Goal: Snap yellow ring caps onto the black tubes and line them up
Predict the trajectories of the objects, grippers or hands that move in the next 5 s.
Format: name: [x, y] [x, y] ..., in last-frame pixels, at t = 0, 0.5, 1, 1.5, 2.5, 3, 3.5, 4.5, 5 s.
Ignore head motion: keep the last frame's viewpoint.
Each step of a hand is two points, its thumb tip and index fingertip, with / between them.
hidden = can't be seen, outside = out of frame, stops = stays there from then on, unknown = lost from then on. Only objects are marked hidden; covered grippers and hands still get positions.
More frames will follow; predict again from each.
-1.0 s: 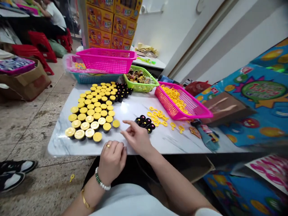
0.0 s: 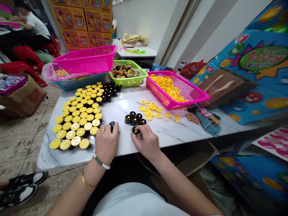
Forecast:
yellow ring cap: hidden hidden [107, 121] [114, 126] stops
black tube: [136, 131] [125, 137] [125, 137] [126, 139] [123, 145] [122, 146] [121, 147] [117, 154] [111, 148]
yellow ring cap: hidden hidden [149, 116] [144, 135] [124, 144] [123, 142] [123, 145] [120, 152] [112, 143]
left hand: [117, 131]/[117, 125] [110, 130]/[113, 129] [108, 124]/[105, 120] [129, 144]/[125, 138] [126, 146]/[124, 145] [125, 141]/[127, 149] [126, 138]/[127, 148] [121, 155]/[122, 153] [115, 147]/[112, 140]
right hand: [134, 133]/[134, 131] [138, 133]/[136, 126] [150, 118]/[149, 118] [146, 136]/[142, 134] [124, 141]/[127, 140] [123, 140]/[127, 141] [123, 141]/[126, 140] [116, 154]/[121, 145] [115, 132]/[113, 128]

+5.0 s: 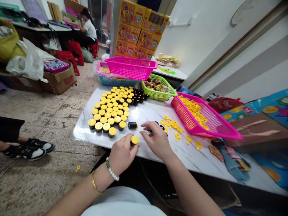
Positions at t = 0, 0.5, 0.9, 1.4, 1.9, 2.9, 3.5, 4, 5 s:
black tube: [132, 125] [135, 118] [133, 121] [131, 121] [131, 121] [137, 123] [133, 121] [129, 119] [129, 119]
yellow ring cap: [137, 125] [137, 119] [135, 118] [131, 125] [133, 125] [137, 125] [133, 120] [131, 116] [131, 116]
black tube: [133, 143] [129, 134] [128, 133] [123, 129] stops
yellow ring cap: [135, 140] [130, 131] [130, 130] [124, 126] stops
yellow ring cap: hidden hidden hidden hidden [178, 138] [173, 148] [172, 147] stops
left hand: [136, 144]/[135, 137] [131, 137]/[128, 127] [131, 140]/[132, 140] [136, 141]/[135, 137] [141, 136]/[139, 126] [139, 124]/[138, 123] [138, 117]/[132, 115] [132, 128]/[131, 126] [130, 125]/[128, 120]
right hand: [140, 131]/[140, 127] [133, 119]/[131, 116] [133, 133]/[133, 118] [170, 131]/[167, 126] [177, 137]/[180, 134] [171, 151]/[173, 146] stops

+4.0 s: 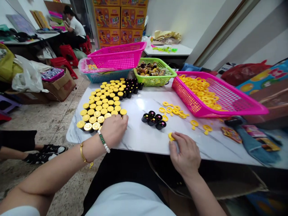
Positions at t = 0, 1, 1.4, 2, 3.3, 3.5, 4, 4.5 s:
black tube: [145, 118] [145, 118] [145, 118] [145, 118] [141, 122] [136, 132] [137, 142] [138, 142]
yellow ring cap: [171, 136] [170, 137] [169, 137] [170, 135] [168, 144] [168, 146] [155, 146] [149, 143]
left hand: [123, 124]/[123, 122] [121, 121]/[119, 117] [120, 127]/[119, 122] [123, 124]/[125, 124] [145, 126]/[141, 121] [139, 134]/[136, 128] [139, 150]/[141, 141] [140, 147]/[140, 140]
right hand: [172, 141]/[172, 134] [171, 141]/[171, 135] [171, 140]/[171, 134] [171, 140]/[171, 133] [165, 144]/[165, 139] [165, 150]/[164, 139] [158, 151]/[156, 148] [150, 147]/[152, 141]

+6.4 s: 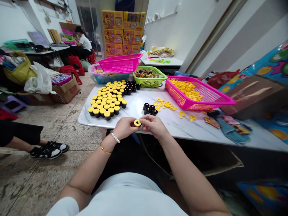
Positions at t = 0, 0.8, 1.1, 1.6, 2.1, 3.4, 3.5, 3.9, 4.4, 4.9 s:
black tube: [134, 124] [136, 125] [135, 125] [136, 124] [138, 125] [135, 125] [134, 123] [129, 121] [127, 118] [121, 109]
yellow ring cap: [137, 123] [139, 121] [138, 122] [138, 122] [138, 122] [137, 124] [137, 122] [130, 118] [129, 116] [121, 106]
left hand: [138, 127]/[137, 127] [138, 128]/[137, 127] [138, 127]/[136, 129] [139, 126]/[138, 127] [138, 117]/[141, 126] [138, 126]/[139, 120] [138, 126]/[139, 121] [132, 122]/[134, 119] [129, 120]/[130, 113] [125, 120]/[126, 120]
right hand: [138, 120]/[141, 120] [140, 118]/[141, 119] [137, 120]/[139, 120] [136, 121]/[140, 120] [137, 120]/[140, 118] [136, 122]/[140, 121] [135, 122]/[140, 120] [129, 117]/[134, 119] [127, 114]/[131, 116] [121, 106]/[123, 110]

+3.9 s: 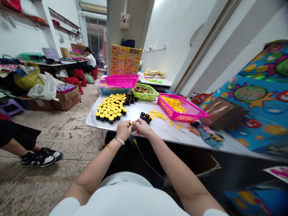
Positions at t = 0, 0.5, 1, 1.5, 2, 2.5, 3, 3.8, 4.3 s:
black tube: [130, 125] [129, 123] [123, 115] stops
yellow ring cap: [131, 122] [130, 121] [124, 113] stops
black tube: [144, 119] [144, 119] [144, 119] [144, 119] [146, 119] [140, 123] [138, 127] [139, 127] hidden
yellow ring cap: hidden hidden hidden hidden hidden [156, 131] [140, 124] stops
left hand: [133, 126]/[134, 124] [130, 124]/[131, 119] [127, 123]/[128, 123] [145, 122]/[142, 118] [145, 120]/[144, 118] [140, 125]/[138, 123] [141, 128]/[139, 127] [140, 124]/[141, 125] [143, 127]/[140, 127]
right hand: [131, 121]/[134, 123] [129, 119]/[132, 121] [124, 112]/[126, 116] [157, 118]/[155, 116] [154, 121]/[156, 121] [155, 128]/[157, 129] [140, 119]/[143, 122] [140, 119]/[142, 121] [137, 120]/[142, 122]

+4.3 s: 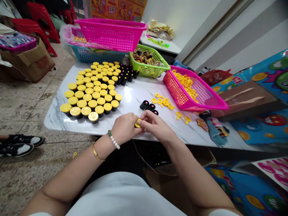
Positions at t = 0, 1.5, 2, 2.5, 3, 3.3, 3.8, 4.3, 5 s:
yellow ring cap: [138, 124] [121, 110] stops
black tube: [154, 113] [143, 120] [137, 128] [138, 128] [138, 128] [134, 127] [126, 125] [119, 122] [122, 120]
yellow ring cap: hidden [162, 132] [142, 128] [142, 126] [141, 127] [143, 130] [142, 130] [121, 118] [122, 117]
left hand: [142, 126]/[138, 124] [143, 123]/[145, 116] [139, 131]/[141, 128] [145, 130]/[141, 133] [146, 129]/[142, 135] [142, 125]/[143, 130] [143, 133]/[144, 129] [126, 120]/[122, 114] [156, 127]/[153, 118]
right hand: [136, 120]/[142, 120] [163, 139]/[161, 130] [144, 126]/[143, 125] [141, 123]/[147, 126] [141, 122]/[148, 127] [141, 123]/[146, 126] [140, 127]/[145, 126] [136, 125]/[138, 123] [174, 99]/[171, 101]

